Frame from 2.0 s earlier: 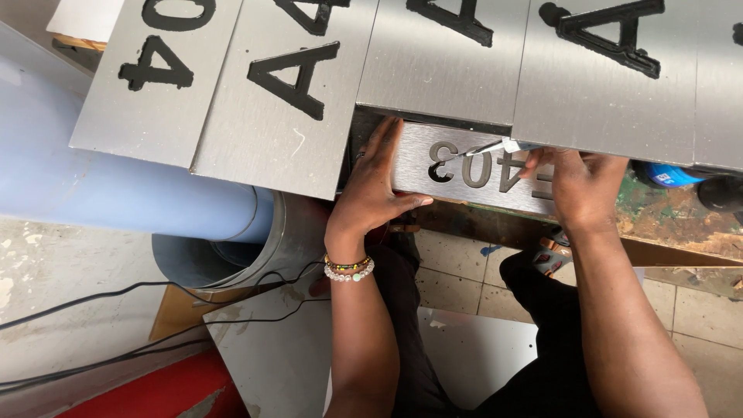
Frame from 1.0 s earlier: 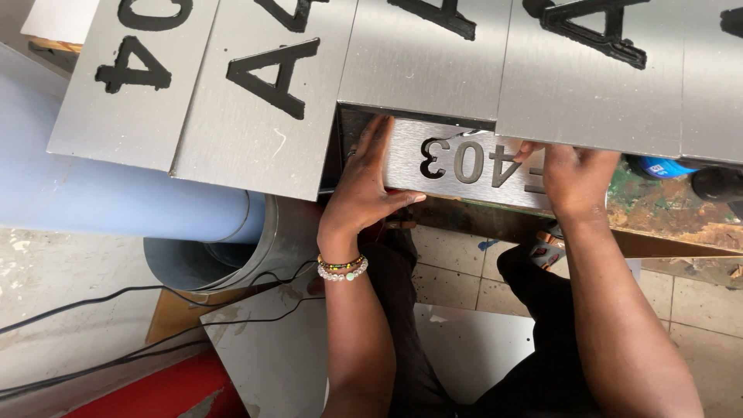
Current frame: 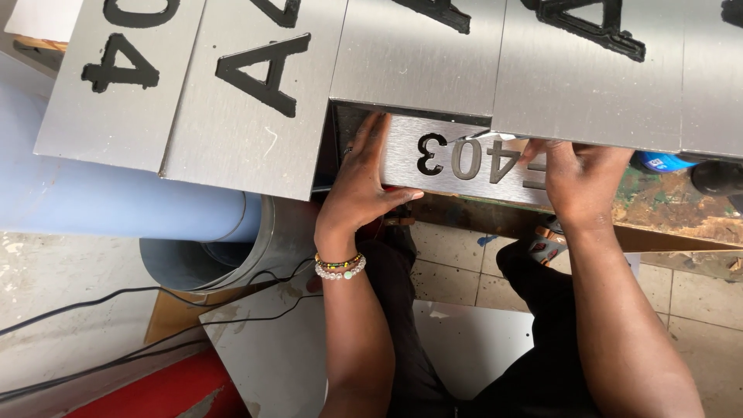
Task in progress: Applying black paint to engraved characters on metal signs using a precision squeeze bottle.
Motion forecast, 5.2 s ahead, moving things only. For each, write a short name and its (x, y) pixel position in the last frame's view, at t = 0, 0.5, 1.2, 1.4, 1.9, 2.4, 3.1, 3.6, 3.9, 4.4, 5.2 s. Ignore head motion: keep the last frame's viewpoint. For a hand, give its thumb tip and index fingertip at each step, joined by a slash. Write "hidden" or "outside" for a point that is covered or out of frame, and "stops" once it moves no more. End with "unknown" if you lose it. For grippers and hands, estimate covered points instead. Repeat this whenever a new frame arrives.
squeeze bottle of black paint with needle tip: (527, 135) (514, 133) (520, 142) (521, 144) (528, 150) (550, 150) (557, 151) (552, 150) hidden hidden (577, 157)
right hand: (552, 145)/(533, 163) (523, 123)/(502, 139) (531, 132)/(528, 145) (535, 132)/(534, 148) (542, 139)/(524, 178) (567, 138)/(548, 167) (579, 158)/(555, 175) (574, 152)/(548, 173) (574, 142)/(548, 163) (585, 147)/(555, 162) (597, 140)/(578, 180)

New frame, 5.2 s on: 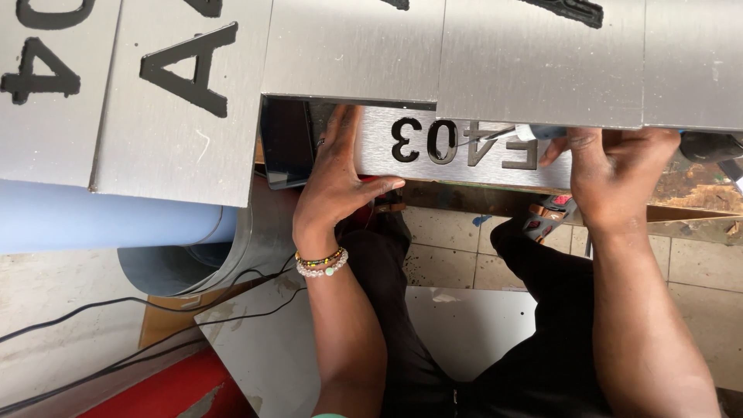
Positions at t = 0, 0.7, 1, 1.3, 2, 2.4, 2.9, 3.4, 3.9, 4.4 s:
squeeze bottle of black paint with needle tip: (555, 132) (547, 138) (537, 138) (550, 136) (559, 132) (584, 137) (578, 132) hidden hidden hidden
right hand: (574, 113)/(557, 157) (558, 118)/(543, 169) (547, 121)/(536, 180) (571, 124)/(547, 165) (586, 115)/(583, 142) (611, 110)/(618, 118) (614, 120)/(599, 127) (615, 113)/(588, 130) (634, 117)/(591, 144) (649, 134)/(598, 150)

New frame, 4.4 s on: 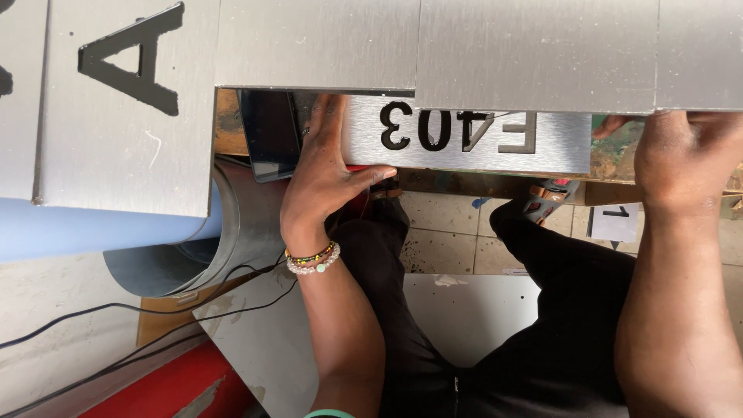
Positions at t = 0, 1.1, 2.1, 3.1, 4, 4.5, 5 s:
squeeze bottle of black paint with needle tip: hidden (593, 121) (652, 119) (687, 126) (653, 136) (680, 135) (686, 138)
right hand: (656, 110)/(601, 130) (620, 97)/(592, 153) (686, 118)/(632, 144) (732, 101)/(666, 125) (698, 112)/(633, 157) (723, 117)/(653, 137) (725, 127)/(663, 139)

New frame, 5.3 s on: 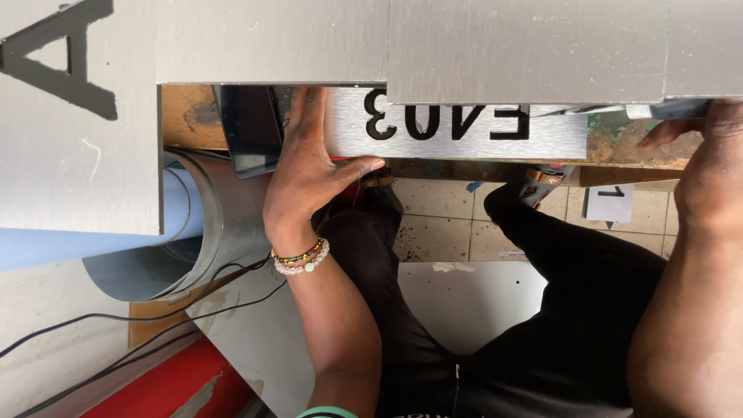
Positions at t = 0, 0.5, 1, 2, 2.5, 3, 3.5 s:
squeeze bottle of black paint with needle tip: (683, 109) (688, 102) (684, 104) (629, 153) (618, 134) (625, 125) (625, 125)
brushed metal sign F403: (455, 122) (455, 122) (455, 122) (455, 122) (455, 122) (439, 134) (437, 152)
left hand: (387, 160)/(327, 75) (386, 159)/(327, 76) (386, 160)/(327, 74) (372, 183)/(315, 77) (371, 195)/(310, 97) (366, 188)/(300, 140) (337, 199)/(301, 166)
right hand: (730, 92)/(659, 110) (724, 82)/(639, 132) (732, 82)/(653, 121) (602, 169)/(641, 144) (592, 148)/(625, 132) (578, 174)/(585, 146) (567, 181)/(566, 165)

